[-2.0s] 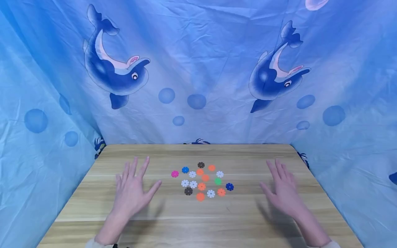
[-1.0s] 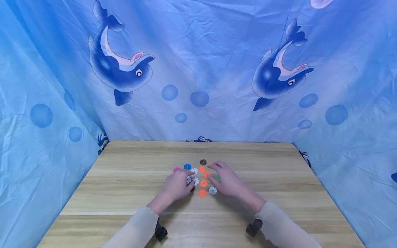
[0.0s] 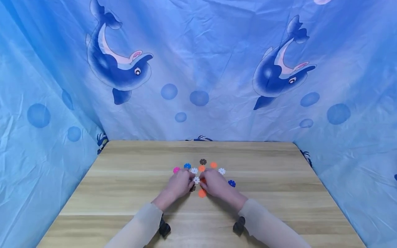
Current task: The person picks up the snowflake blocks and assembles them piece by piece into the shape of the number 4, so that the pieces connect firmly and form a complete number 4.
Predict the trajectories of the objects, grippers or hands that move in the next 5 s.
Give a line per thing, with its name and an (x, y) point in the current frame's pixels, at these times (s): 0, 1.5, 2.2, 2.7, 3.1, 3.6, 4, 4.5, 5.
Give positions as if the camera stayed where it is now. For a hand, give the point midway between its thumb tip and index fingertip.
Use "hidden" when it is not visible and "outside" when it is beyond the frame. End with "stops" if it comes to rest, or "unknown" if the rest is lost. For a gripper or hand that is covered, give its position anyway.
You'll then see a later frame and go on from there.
white snowflake block: (197, 180) (198, 152) (202, 157) (201, 161) (200, 156) (194, 154) (195, 156) (197, 157) (198, 159)
orange snowflake block: (203, 182) (210, 152) (209, 157) (207, 163) (208, 157) (203, 155) (204, 156) (206, 158) (207, 160)
left hand: (191, 184) (194, 152) (198, 158) (198, 163) (197, 159) (192, 157) (192, 158) (195, 160) (196, 162)
right hand: (196, 184) (209, 154) (209, 161) (205, 167) (210, 158) (224, 154) (222, 162) (221, 172) (219, 174)

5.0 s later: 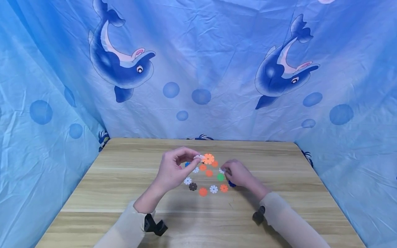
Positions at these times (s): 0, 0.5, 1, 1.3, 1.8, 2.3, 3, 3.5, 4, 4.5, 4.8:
white snowflake block: (222, 170) (224, 170) (228, 164) (226, 153) (220, 155) (219, 157) (218, 160) (216, 156) stops
right hand: (220, 173) (220, 173) (223, 166) (221, 155) (216, 156) (214, 159) (213, 162) (212, 158) (218, 155) (214, 171) (209, 182)

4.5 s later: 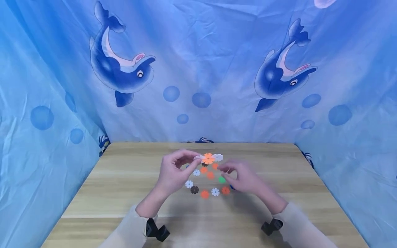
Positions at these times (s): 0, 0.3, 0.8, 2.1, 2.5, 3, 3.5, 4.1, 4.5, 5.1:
white snowflake block: (215, 192) (215, 192) (215, 192) (215, 191) (217, 189) (226, 159) (225, 159) (224, 158) (224, 158) (222, 161)
right hand: (216, 174) (211, 185) (215, 183) (209, 194) (211, 191) (225, 160) (224, 160) (223, 162) (223, 162) (222, 167)

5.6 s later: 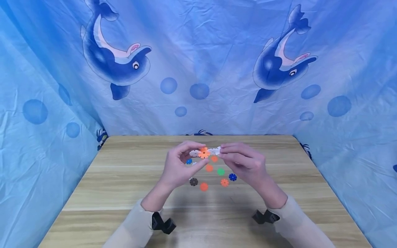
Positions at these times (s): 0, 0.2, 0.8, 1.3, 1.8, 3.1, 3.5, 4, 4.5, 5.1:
orange snowflake block: (225, 183) (225, 183) (225, 183) (225, 183) (225, 183) (225, 183) (225, 181) (226, 181) (228, 171) (228, 152)
right hand: (218, 158) (218, 157) (232, 148) (230, 154) (226, 162) (220, 183) (221, 185) (222, 185) (226, 173) (229, 155)

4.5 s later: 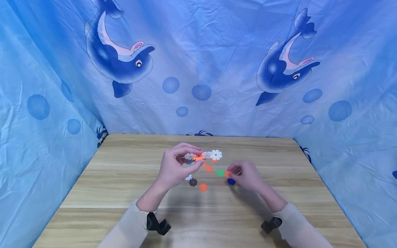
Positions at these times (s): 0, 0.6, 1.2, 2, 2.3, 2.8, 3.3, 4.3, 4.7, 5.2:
orange snowflake block: (229, 174) (231, 155) (227, 153) stops
right hand: (226, 175) (230, 157) (228, 155) (228, 157) (229, 158) (227, 158) (227, 157) (224, 157) (219, 158) (209, 164)

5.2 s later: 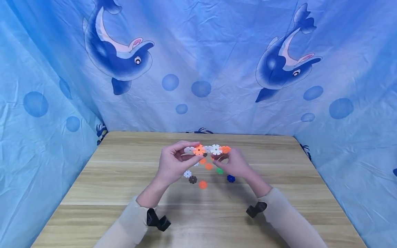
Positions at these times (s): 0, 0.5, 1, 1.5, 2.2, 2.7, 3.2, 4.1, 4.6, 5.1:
orange snowflake block: (226, 149) (226, 150) (226, 150) (226, 151) (226, 151) (221, 149) (219, 147) (221, 146) (220, 149) (218, 152)
orange snowflake block: (209, 166) (209, 166) (209, 166) (209, 165) (212, 167) (223, 154) (230, 144) (230, 145) (228, 148) (226, 151)
right hand: (208, 160) (204, 166) (201, 168) (202, 168) (206, 170) (217, 159) (229, 148) (229, 146) (225, 148) (224, 151)

